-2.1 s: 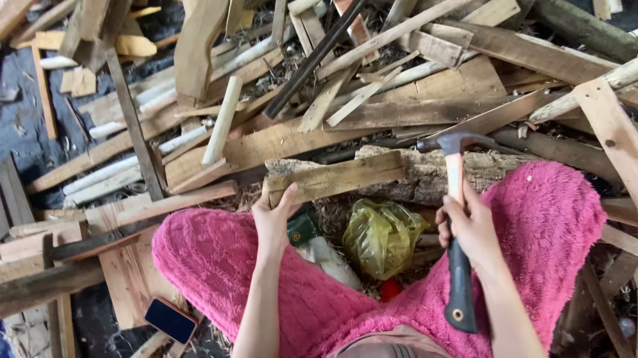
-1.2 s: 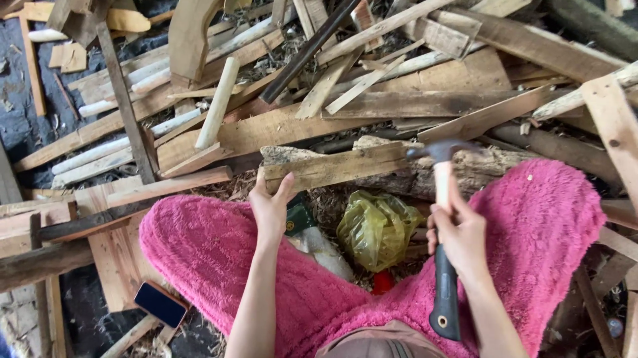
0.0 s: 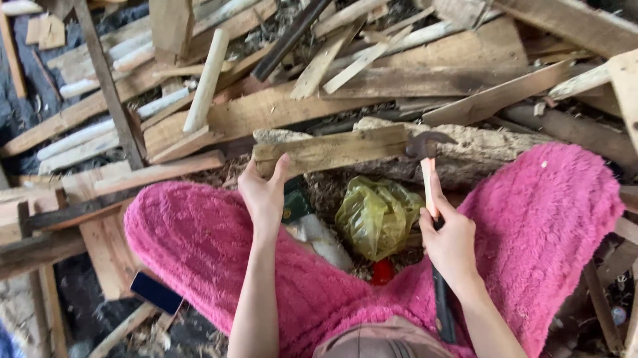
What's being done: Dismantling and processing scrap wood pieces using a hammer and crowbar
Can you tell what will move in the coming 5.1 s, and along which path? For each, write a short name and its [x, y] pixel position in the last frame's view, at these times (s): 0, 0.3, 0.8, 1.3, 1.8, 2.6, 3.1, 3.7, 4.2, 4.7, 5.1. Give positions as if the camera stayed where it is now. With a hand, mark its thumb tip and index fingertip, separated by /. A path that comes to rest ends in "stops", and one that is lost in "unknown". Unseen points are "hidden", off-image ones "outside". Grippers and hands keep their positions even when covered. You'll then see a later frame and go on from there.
claw hammer with black grip: [436, 224] [444, 215] [439, 215] [427, 214] [453, 209] [490, 212] [526, 244] [511, 239] [504, 238] [492, 239] [490, 228]
short flat wooden plank: [330, 151] [331, 152] [335, 148] [333, 148] [341, 147] [345, 123] [371, 145] [384, 161] [387, 158] [396, 155] [359, 152]
left hand: [289, 158]/[277, 154] [293, 157]/[277, 152] [295, 155]/[278, 148] [293, 154]/[278, 144] [268, 161]/[261, 149] [275, 175]/[285, 168] [289, 178]/[307, 165] [299, 182]/[314, 171] [300, 183]/[315, 171] [310, 176]/[321, 166] [267, 167]/[252, 150]
right hand: [418, 210]/[417, 194] [429, 208]/[438, 179] [423, 207]/[420, 204] [411, 199]/[412, 205] [449, 190]/[469, 158] [485, 211]/[463, 166] [538, 216]/[541, 224] [507, 204]/[508, 217] [496, 202]/[498, 214] [477, 206]/[481, 216] [474, 217]/[475, 226]

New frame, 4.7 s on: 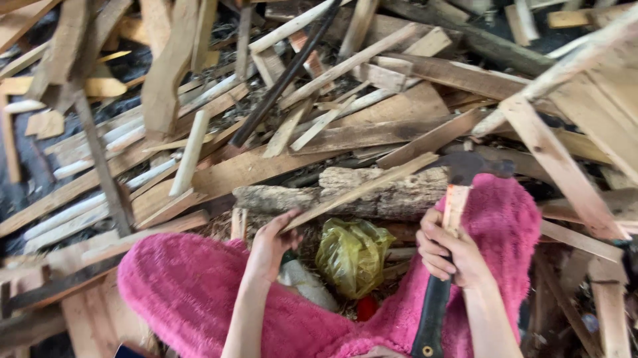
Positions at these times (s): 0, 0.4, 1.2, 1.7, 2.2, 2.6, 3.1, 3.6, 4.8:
claw hammer with black grip: [446, 251] [443, 241] [427, 244] [429, 249] [437, 241] [430, 245] [423, 247] stops
short flat wooden plank: [359, 192] [323, 190] [325, 214] [326, 223] [346, 195] [362, 194] [360, 193] [344, 192] [300, 177]
left hand: [287, 219]/[296, 209] [247, 212]/[234, 199] [312, 192]/[306, 186] [338, 222]/[339, 218] [347, 202]/[351, 183] [368, 201]/[372, 191] [362, 198]/[366, 190] [351, 194]/[349, 184] [331, 171]/[333, 163]
right hand: [428, 224]/[433, 233] [429, 234]/[431, 242] [407, 215]/[403, 217] [409, 216]/[404, 218] [426, 212]/[422, 219] [418, 216]/[413, 223] [407, 224]/[406, 232] [409, 223]/[407, 232] [404, 236]/[408, 240]

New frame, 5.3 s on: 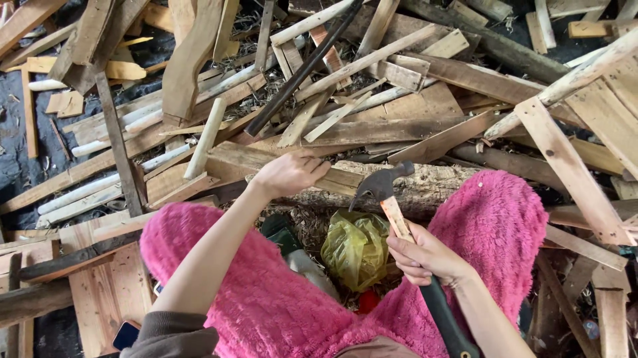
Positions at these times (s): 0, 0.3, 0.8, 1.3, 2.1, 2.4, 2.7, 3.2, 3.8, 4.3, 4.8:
claw hammer with black grip: [415, 257] [430, 251] [444, 245] [492, 252] [521, 280] [511, 271] [504, 274] [541, 322] [456, 302] [449, 301] [429, 240]
short flat wooden plank: [289, 169] [308, 178] [366, 178] [431, 174] [407, 218] [394, 184] [399, 175] [372, 159] [335, 179] [331, 170] [327, 137]
left hand: [314, 171]/[327, 162] [350, 193]/[343, 167] [390, 176]/[380, 175] [428, 174]/[444, 145] [409, 149]/[472, 135] [366, 109]/[431, 133] [414, 136]/[410, 128] [300, 71]/[332, 87] [266, 87]/[326, 74] [271, 87]/[341, 74] [283, 114]/[333, 110]
right hand: [391, 241]/[396, 244] [415, 237]/[409, 242] [433, 219]/[422, 215] [475, 228]/[475, 245] [504, 255]/[494, 234] [499, 259]/[499, 228] [464, 273]/[466, 254] [524, 302]/[486, 300] [428, 286]/[435, 295] [418, 278]/[430, 293] [418, 184]/[413, 189]

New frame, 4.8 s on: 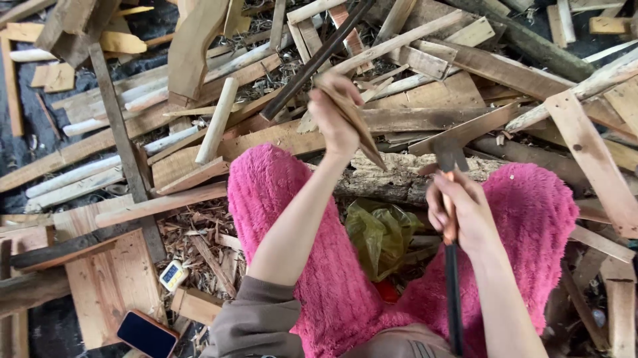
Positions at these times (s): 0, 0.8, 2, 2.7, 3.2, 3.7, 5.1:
claw hammer with black grip: [450, 234] [402, 232] [403, 229] [393, 236] [395, 238] [416, 221] [419, 224]
short flat wooden plank: [352, 124] [356, 165] [359, 193] [366, 184] [353, 155] [352, 110] [331, 153]
left hand: [309, 97]/[359, 97] [336, 147]/[357, 175] [336, 200]/[361, 206] [363, 184]/[364, 198] [331, 135]/[356, 162] [352, 108]/[337, 94] [300, 135]/[291, 140]
right hand: [440, 177]/[435, 182] [401, 168]/[385, 193] [404, 174]/[390, 202] [386, 181]/[378, 206] [393, 183]/[378, 200] [415, 169]/[414, 172] [437, 171]/[428, 174]

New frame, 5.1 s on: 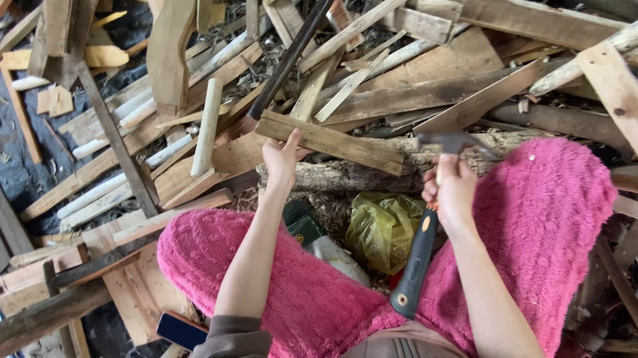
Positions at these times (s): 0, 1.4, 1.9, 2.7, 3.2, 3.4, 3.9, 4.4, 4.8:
claw hammer with black grip: [430, 217] [447, 225] [436, 216] [421, 219] [440, 222] [449, 209] [439, 226] [420, 247] [432, 260]
short flat wooden plank: [330, 143] [330, 140] [330, 142] [331, 145] [329, 139] [328, 142] [307, 123] [349, 134] [381, 130]
left hand: [292, 130]/[286, 135] [297, 130]/[289, 131] [295, 132]/[285, 133] [294, 136]/[285, 138] [293, 130]/[284, 132] [292, 131]/[284, 133] [263, 105]/[254, 102] [279, 79]/[275, 62] [326, 63]/[335, 52]
right hand: [447, 156]/[437, 159] [437, 157]/[429, 162] [439, 150]/[428, 156] [433, 158]/[420, 163] [445, 159]/[445, 151] [448, 153]/[462, 134] [426, 165]/[436, 142] [417, 174]/[414, 181] [500, 242]/[495, 211]

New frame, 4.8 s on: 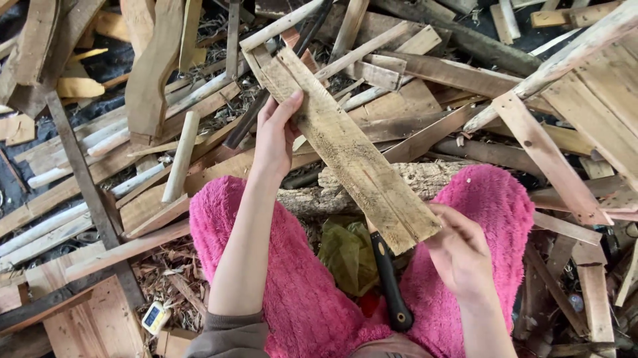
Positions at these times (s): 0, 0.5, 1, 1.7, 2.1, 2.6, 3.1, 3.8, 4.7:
claw hammer with black grip: [380, 249] [380, 249] [380, 249] [380, 249] [380, 249] [380, 249] [382, 241] [450, 246] [473, 260]
short flat wooden plank: [342, 147] [374, 161] [372, 157] [413, 174] [414, 193] [403, 213] [370, 178] [374, 165] [395, 185]
left hand: [297, 96]/[303, 88] [319, 114]/[322, 117] [317, 107]/[321, 113] [376, 145]/[335, 114] [412, 223]/[451, 194] [417, 224]/[433, 208] [391, 185]/[392, 183] [383, 176]/[394, 163] [400, 197]/[422, 173]
right hand: [438, 232]/[431, 206] [448, 218]/[442, 209] [452, 217]/[455, 191] [455, 219]/[456, 222] [432, 219]/[435, 227] [433, 239]/[437, 238] [348, 210]/[371, 186] [456, 206]/[438, 218] [464, 219]/[468, 219]

